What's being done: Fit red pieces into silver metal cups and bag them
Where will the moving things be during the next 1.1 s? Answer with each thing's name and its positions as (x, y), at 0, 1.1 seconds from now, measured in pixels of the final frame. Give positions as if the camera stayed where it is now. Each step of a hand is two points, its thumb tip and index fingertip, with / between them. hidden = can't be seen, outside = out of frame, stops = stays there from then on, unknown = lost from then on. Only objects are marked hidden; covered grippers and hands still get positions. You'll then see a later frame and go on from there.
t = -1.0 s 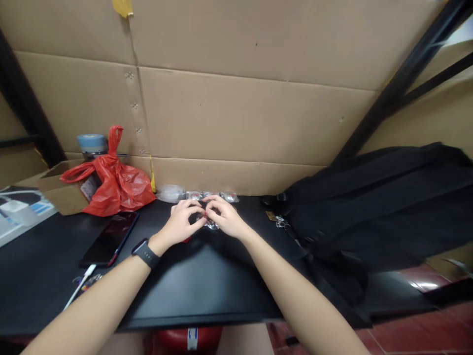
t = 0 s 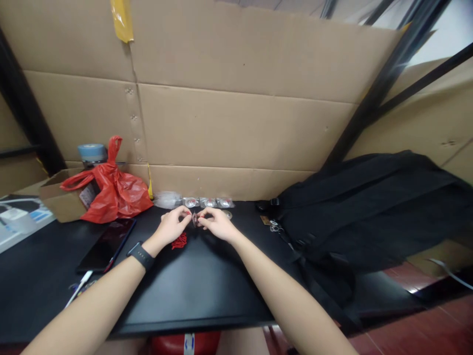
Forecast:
small silver metal cup: (195, 219) (210, 209)
left hand: (191, 216)/(191, 217) (171, 217)/(173, 211)
right hand: (197, 219)/(200, 220) (205, 216)/(205, 207)

